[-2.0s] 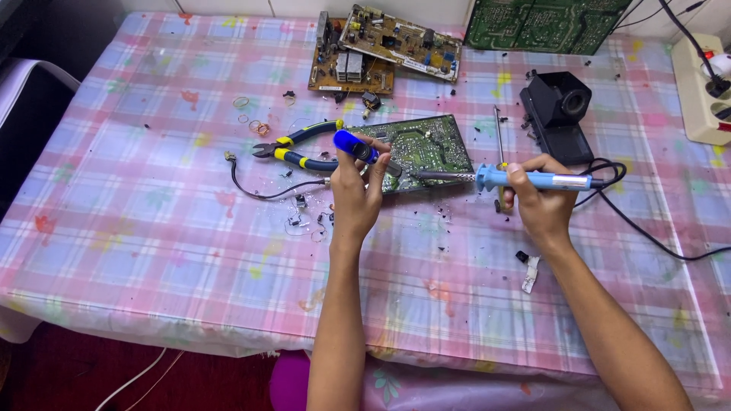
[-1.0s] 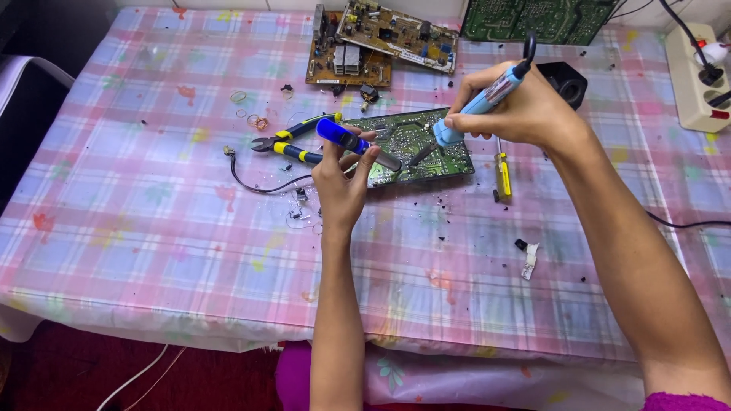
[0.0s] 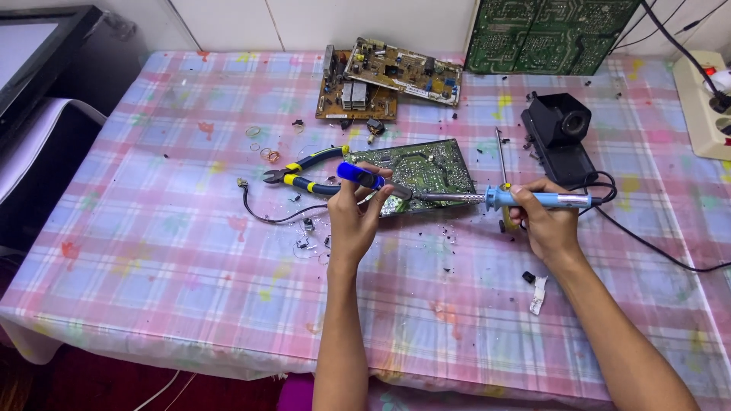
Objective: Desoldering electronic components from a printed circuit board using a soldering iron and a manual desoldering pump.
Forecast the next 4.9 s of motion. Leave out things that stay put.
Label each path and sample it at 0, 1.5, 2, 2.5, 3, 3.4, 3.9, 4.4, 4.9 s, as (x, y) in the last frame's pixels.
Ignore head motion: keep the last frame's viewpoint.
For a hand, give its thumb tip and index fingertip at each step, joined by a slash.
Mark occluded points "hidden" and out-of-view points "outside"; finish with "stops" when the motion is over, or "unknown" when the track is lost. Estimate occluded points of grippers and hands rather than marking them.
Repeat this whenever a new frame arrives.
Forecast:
light blue soldering iron: (506, 199) (504, 198) (448, 133) (433, 141) (437, 144) (472, 149) (504, 184) (528, 178) (511, 186)
blue and silver desoldering pump: (375, 182) (322, 191) (305, 213) (301, 214) (333, 183) (356, 188) (372, 187) (419, 150) (346, 186)
left hand: (389, 185)/(375, 170) (327, 177)/(324, 173) (246, 212)/(302, 222) (289, 210)/(280, 219) (355, 183)/(339, 164) (369, 189)/(357, 176) (386, 188)/(371, 177) (433, 161)/(425, 145) (361, 183)/(347, 175)
right hand: (510, 186)/(514, 191) (511, 182)/(515, 193) (430, 150)/(436, 140) (423, 160)/(426, 153) (426, 162)/(427, 152) (459, 151)/(467, 147) (507, 173)/(512, 172) (534, 165)/(540, 168) (515, 172)/(521, 176)

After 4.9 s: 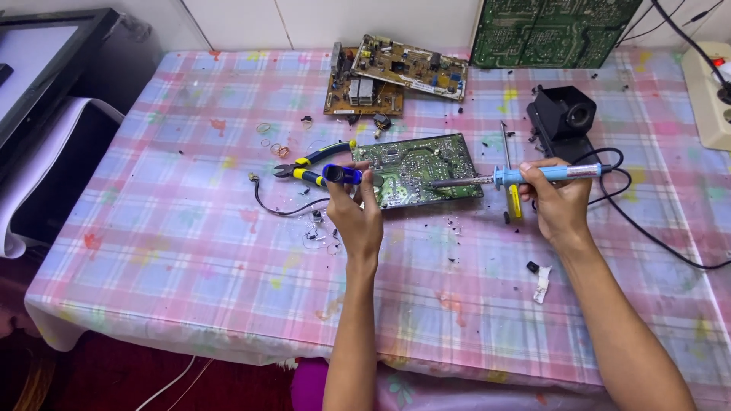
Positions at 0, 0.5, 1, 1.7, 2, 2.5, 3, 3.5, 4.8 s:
light blue soldering iron: (515, 176) (507, 180) (449, 128) (437, 127) (435, 129) (433, 126) (464, 138) (511, 182) (530, 177)
blue and silver desoldering pump: (353, 177) (355, 182) (341, 182) (319, 204) (321, 212) (325, 211) (341, 189) (372, 185) (394, 144)
left hand: (368, 173)/(354, 166) (368, 178)/(356, 169) (355, 177)/(342, 171) (311, 190)/(310, 190) (269, 217)/(318, 215) (323, 205)/(306, 215) (361, 186)/(341, 176) (385, 184)/(368, 175) (408, 143)/(397, 135)
right hand: (519, 162)/(525, 166) (515, 169)/(519, 174) (437, 131)/(446, 133) (429, 139)/(433, 135) (429, 144)/(430, 137) (424, 144)/(426, 134) (443, 138)/(464, 138) (515, 171)/(519, 174) (535, 166)/(540, 170)

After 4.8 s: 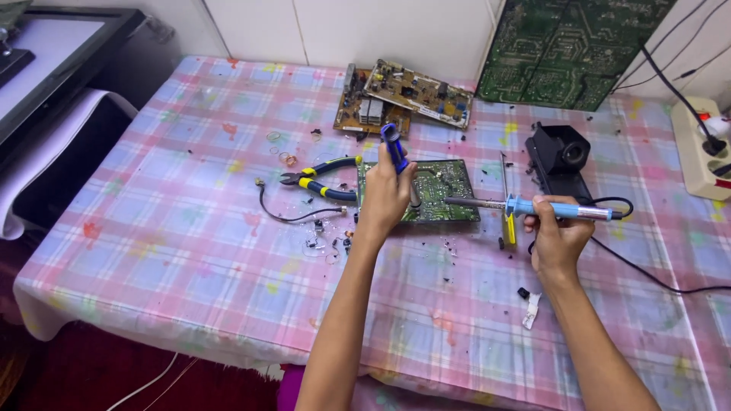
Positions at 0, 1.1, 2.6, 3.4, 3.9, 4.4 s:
light blue soldering iron: (527, 207) (479, 184) (507, 219) (504, 223) (502, 226) (491, 254)
blue and silver desoldering pump: (401, 163) (353, 198) (329, 211) (338, 222) (352, 203) (372, 203)
left hand: (415, 163)/(405, 155) (365, 194)/(353, 188) (344, 199)/(333, 197) (339, 213)/(317, 223) (368, 203)/(360, 191) (389, 206)/(380, 197)
right hand: (532, 196)/(537, 200) (475, 173)/(481, 173) (515, 210)/(516, 216) (515, 215)/(519, 222) (512, 217)/(517, 222) (491, 252)/(497, 253)

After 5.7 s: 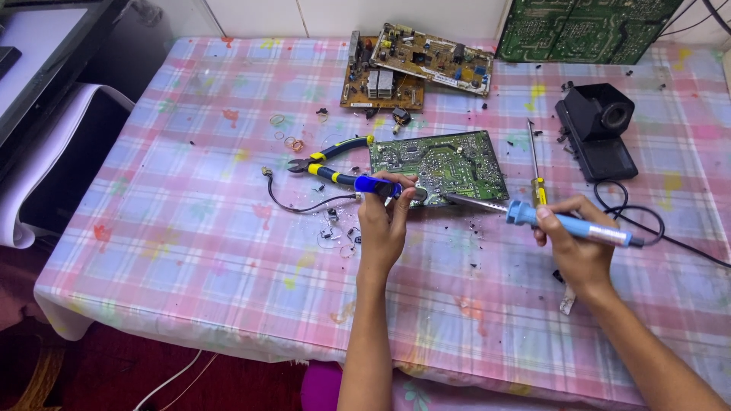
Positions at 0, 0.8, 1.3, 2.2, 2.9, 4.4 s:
light blue soldering iron: (537, 217) (473, 136) (483, 138) (536, 164) (580, 168) (539, 187)
blue and silver desoldering pump: (391, 190) (383, 191) (378, 195) (397, 193) (483, 141) (328, 187)
left hand: (408, 189)/(399, 182) (398, 189)/(392, 184) (389, 192)/(388, 185) (412, 193)/(405, 185) (496, 163)/(489, 144) (337, 175)/(328, 177)
right hand: (540, 208)/(545, 217) (464, 145)/(468, 144) (472, 149)/(476, 139) (526, 156)/(542, 157) (590, 156)/(601, 162) (548, 176)/(558, 185)

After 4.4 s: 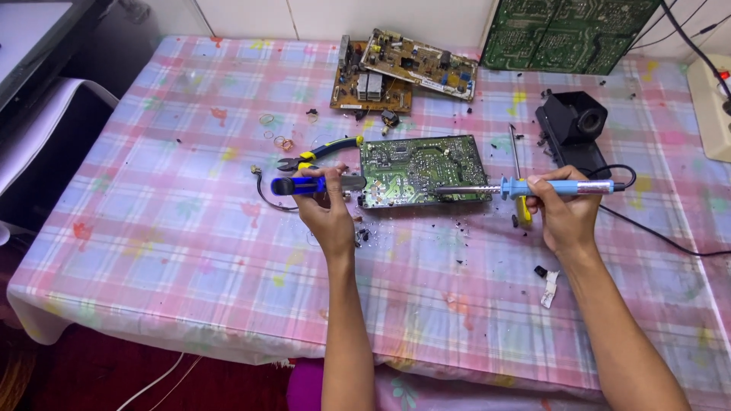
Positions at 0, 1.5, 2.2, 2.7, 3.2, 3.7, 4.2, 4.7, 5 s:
light blue soldering iron: (523, 187) (518, 183) (503, 164) (522, 190) (523, 194) (520, 191) (507, 179) (463, 142) (460, 135)
blue and silver desoldering pump: (320, 184) (309, 197) (320, 214) (369, 172) (387, 180) (385, 179) (385, 180) (380, 183) (378, 186)
left hand: (329, 172)/(319, 173) (299, 179)/(288, 183) (286, 206)/(301, 186) (389, 178)/(375, 161) (400, 182)/(388, 169) (399, 180)/(385, 169) (398, 183)/(389, 171) (393, 186)/(384, 172) (391, 189)/(383, 179)
right hand: (531, 176)/(541, 185) (527, 168)/(533, 178) (493, 161)/(501, 152) (526, 176)/(534, 184) (528, 180)/(536, 189) (525, 176)/(534, 185) (507, 162)/(516, 169) (452, 154)/(456, 143) (447, 144)/(456, 138)

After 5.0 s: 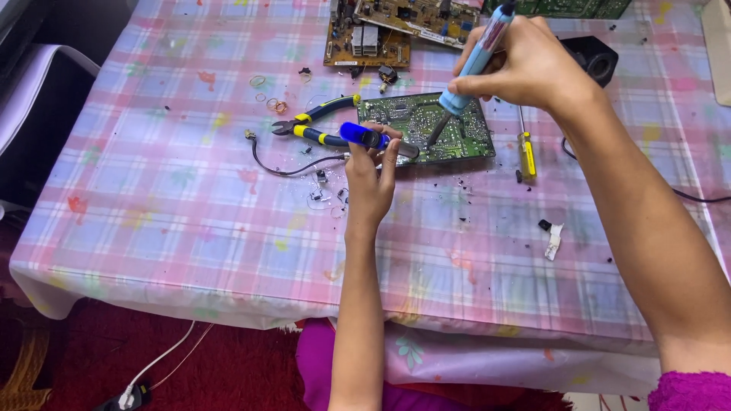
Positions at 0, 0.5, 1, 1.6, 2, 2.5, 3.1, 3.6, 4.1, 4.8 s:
light blue soldering iron: (465, 79) (525, 135) (520, 135) (474, 91) (456, 79) (438, 67) (525, 144) (539, 147) (526, 153) (498, 206)
right hand: (451, 90)/(460, 83) (531, 119)/(536, 127) (529, 120)/(540, 131) (463, 84)/(470, 86) (441, 93)/(451, 84) (424, 84)/(437, 73) (526, 131)/(530, 133) (551, 135)/(552, 144) (537, 140)/(539, 148) (491, 200)/(502, 206)

